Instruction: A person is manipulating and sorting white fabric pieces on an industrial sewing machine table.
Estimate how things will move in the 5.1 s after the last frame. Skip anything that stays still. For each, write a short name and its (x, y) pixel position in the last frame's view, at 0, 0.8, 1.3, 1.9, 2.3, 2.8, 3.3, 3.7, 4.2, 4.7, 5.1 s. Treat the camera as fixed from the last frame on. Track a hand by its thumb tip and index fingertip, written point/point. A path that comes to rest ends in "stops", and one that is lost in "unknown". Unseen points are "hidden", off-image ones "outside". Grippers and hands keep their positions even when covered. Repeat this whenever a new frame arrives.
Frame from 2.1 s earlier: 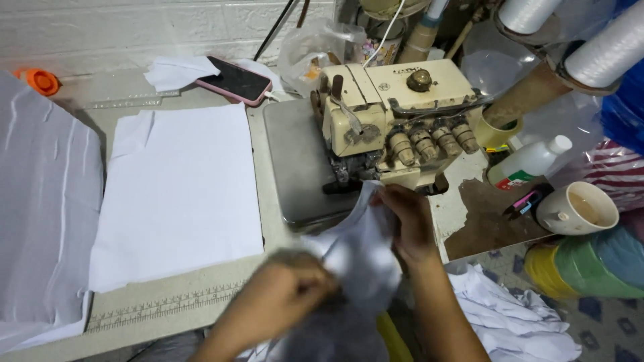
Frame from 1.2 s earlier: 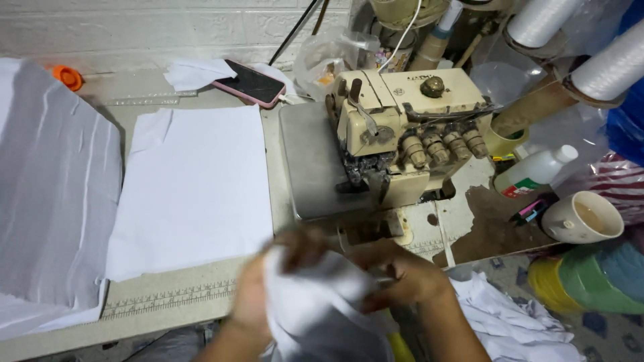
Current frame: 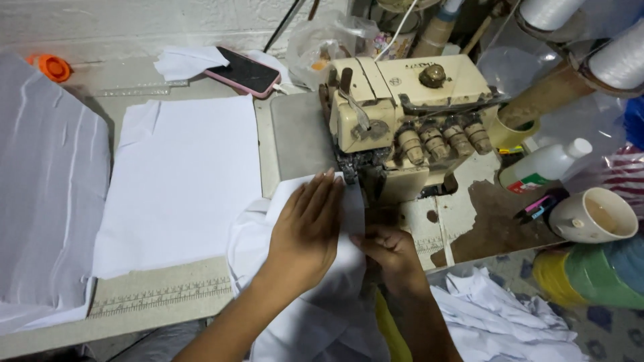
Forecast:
white fabric piece: (307, 263) (327, 283) (331, 263) (296, 182) (340, 263) (377, 293) (318, 276) (321, 271) (330, 289) (290, 273) (308, 230)
left hand: (329, 215)/(339, 183) (309, 303)/(320, 283) (302, 311)/(314, 281) (300, 211)/(311, 188) (337, 311)/(337, 281) (342, 294)/(326, 281) (301, 235)/(288, 275) (291, 238)/(282, 281) (322, 280)/(319, 279) (249, 267)/(239, 250) (311, 180)/(309, 181)
right hand: (352, 238)/(349, 239) (372, 310)/(377, 325) (373, 282)/(376, 281) (364, 182)/(366, 179) (362, 218)/(355, 218) (429, 261)/(418, 251) (341, 276)/(355, 257) (345, 260)/(344, 246) (355, 259)/(366, 262) (357, 296)/(365, 301) (340, 256)/(335, 205)

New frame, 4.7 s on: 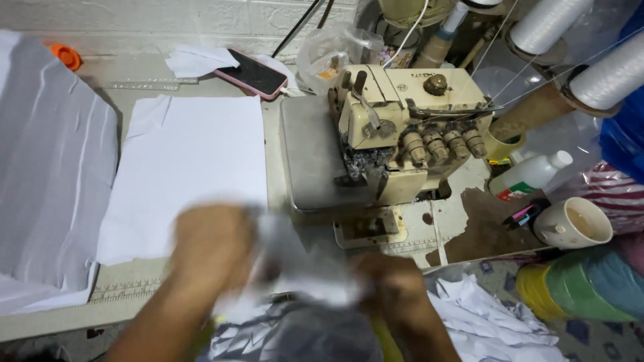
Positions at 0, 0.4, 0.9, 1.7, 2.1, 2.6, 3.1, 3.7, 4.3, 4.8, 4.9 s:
white fabric piece: (297, 266) (314, 226) (318, 215) (316, 182) (312, 188) (325, 237) (309, 240) (311, 231) (318, 239) (313, 238) (313, 236)
left hand: (256, 260)/(246, 243) (318, 179)/(316, 180) (346, 230)/(338, 167) (311, 203)/(310, 204) (308, 203)/(310, 190) (298, 227)/(278, 224) (260, 210)/(262, 229) (236, 211)/(252, 235) (275, 263)/(282, 259) (265, 275)/(267, 267) (263, 271)/(268, 262)
right hand: (362, 289)/(368, 294) (345, 252)/(339, 204) (348, 247)/(368, 187) (367, 218)/(354, 210) (350, 201)/(335, 200) (390, 300)/(365, 276) (382, 338)/(371, 296) (372, 311)/(350, 297) (353, 310)/(352, 302) (351, 316)/(373, 306) (352, 303)/(373, 300)

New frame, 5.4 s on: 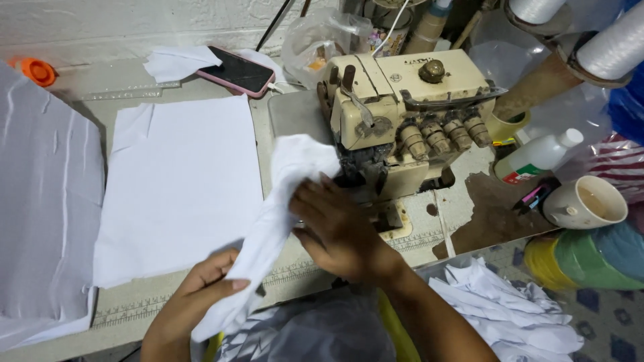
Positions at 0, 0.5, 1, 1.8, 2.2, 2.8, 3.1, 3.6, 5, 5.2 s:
white fabric piece: (274, 216) (325, 278) hidden hidden hidden hidden hidden hidden hidden hidden
white fabric piece: (181, 186) (181, 186) (181, 186) (180, 186) (180, 186) (178, 188) (174, 188) (197, 210) (276, 266) (281, 262)
left hand: (247, 286)/(258, 262) (273, 335)/(287, 313) (247, 258)/(252, 246) (229, 233)/(232, 228) (233, 236)/(236, 231) (233, 237)/(232, 227) (237, 239)/(238, 227) (147, 256)/(147, 236) (339, 229)/(344, 195) (341, 215)/(344, 184)
right hand: (297, 231)/(289, 209) (381, 267)/(376, 247) (374, 335)/(390, 320) (268, 256)/(260, 251) (262, 246)/(262, 247) (251, 231)/(232, 214) (247, 232)/(226, 217) (235, 186)/(233, 184) (369, 196)/(380, 185) (368, 210)/(372, 202)

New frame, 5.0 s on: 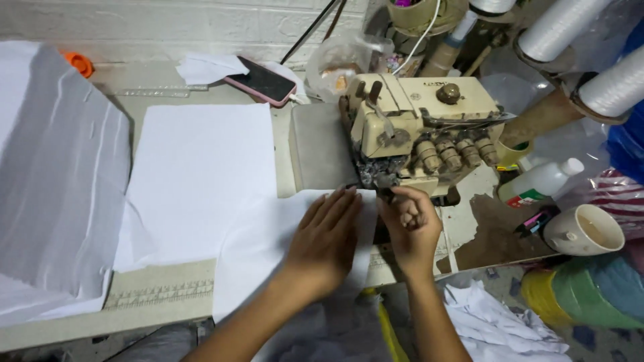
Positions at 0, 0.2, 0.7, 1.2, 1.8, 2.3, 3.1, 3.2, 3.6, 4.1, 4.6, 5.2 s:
white fabric piece: (287, 263) (292, 261) (305, 267) (335, 279) (348, 265) (316, 181) (398, 283) (398, 287) (331, 312) (305, 266) (307, 256) (317, 264)
left hand: (354, 230)/(360, 199) (355, 218)/(360, 190) (346, 217)/(336, 185) (324, 300)/(317, 303) (331, 298)/(336, 290) (315, 215)/(310, 213) (369, 277)/(375, 241) (348, 264)/(347, 262) (302, 278)/(304, 295) (230, 217)/(243, 217) (367, 240)/(367, 205) (356, 226)/(344, 190)
right hand: (381, 204)/(392, 194) (378, 217)/(382, 212) (365, 294)/(367, 306) (377, 307)/(373, 306) (388, 263)/(386, 262) (389, 203)/(387, 203) (405, 253)/(394, 258) (442, 261)/(427, 257) (379, 306)/(362, 244) (381, 230)/(374, 233) (366, 228)/(358, 232) (364, 280)/(369, 280)

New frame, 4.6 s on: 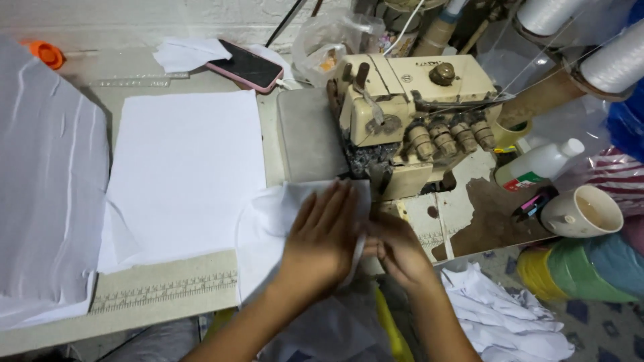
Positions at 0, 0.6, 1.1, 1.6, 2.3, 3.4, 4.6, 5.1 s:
white fabric piece: (297, 246) (307, 254) (331, 264) (342, 263) (301, 166) (344, 292) (330, 235) (336, 279)
left hand: (358, 229)/(357, 192) (347, 214)/(333, 177) (326, 278)/(307, 289) (327, 294)/(317, 259) (306, 186)/(309, 148) (336, 287)/(323, 312) (301, 223)/(328, 211) (331, 276)/(331, 275)
right hand: (358, 215)/(351, 220) (358, 267)/(363, 267) (369, 282)/(365, 283) (382, 281)/(382, 282) (375, 188)/(375, 188) (385, 260)/(377, 240) (334, 262)/(339, 249) (379, 270)/(367, 263)

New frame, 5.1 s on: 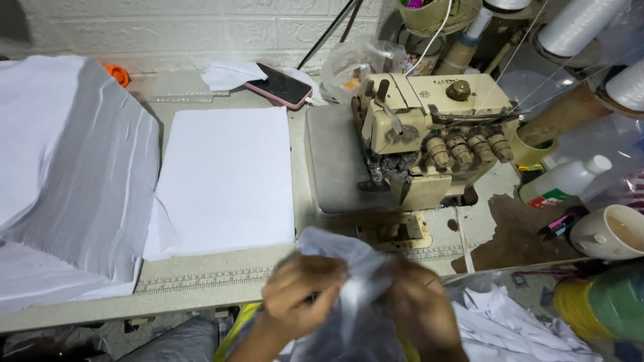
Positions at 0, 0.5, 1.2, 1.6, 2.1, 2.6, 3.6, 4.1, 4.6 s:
white fabric piece: (347, 282) (342, 242) (342, 232) (348, 220) (345, 199) (341, 196) (339, 234) (337, 242) (339, 226)
left hand: (341, 274)/(341, 274) (343, 178)/(344, 172) (344, 185)/(351, 153) (352, 168)/(360, 147) (358, 145)/(345, 135) (354, 139)/(329, 124) (346, 277)/(324, 250) (259, 233)/(260, 237) (268, 209)/(265, 218)
right hand: (390, 278)/(379, 271) (380, 274)/(384, 253) (391, 254)/(376, 250) (387, 248)/(371, 242) (397, 225)/(385, 246) (395, 221)/(387, 239) (394, 281)/(380, 285) unknown

